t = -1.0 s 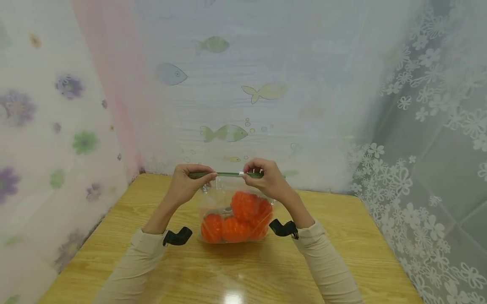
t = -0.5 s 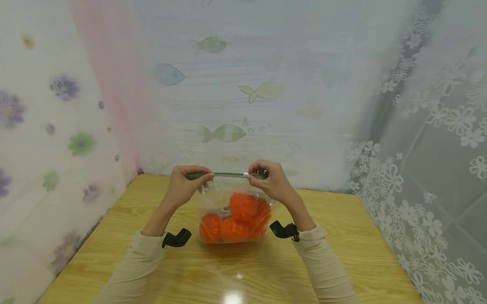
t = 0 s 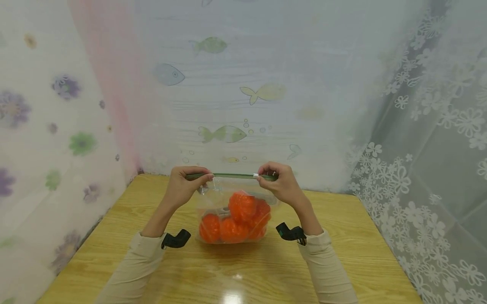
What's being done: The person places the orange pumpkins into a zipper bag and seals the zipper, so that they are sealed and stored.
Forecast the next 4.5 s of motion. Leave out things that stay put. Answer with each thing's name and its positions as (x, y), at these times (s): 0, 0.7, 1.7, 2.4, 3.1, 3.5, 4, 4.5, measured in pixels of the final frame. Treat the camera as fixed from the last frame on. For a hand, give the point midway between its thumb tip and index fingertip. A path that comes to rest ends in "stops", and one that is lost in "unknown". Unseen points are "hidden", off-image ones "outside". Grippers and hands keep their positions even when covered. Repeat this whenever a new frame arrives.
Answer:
clear zipper bag of orange pumpkins: (234, 210) (233, 210) (234, 210) (233, 209) (231, 207) (230, 208) (243, 217) (245, 216)
left hand: (209, 176) (207, 176) (207, 175) (205, 174) (202, 173) (197, 176) (202, 177) (213, 172)
right hand: (255, 178) (263, 179) (272, 177) (279, 178) (270, 183) (269, 182) (279, 178) (280, 177)

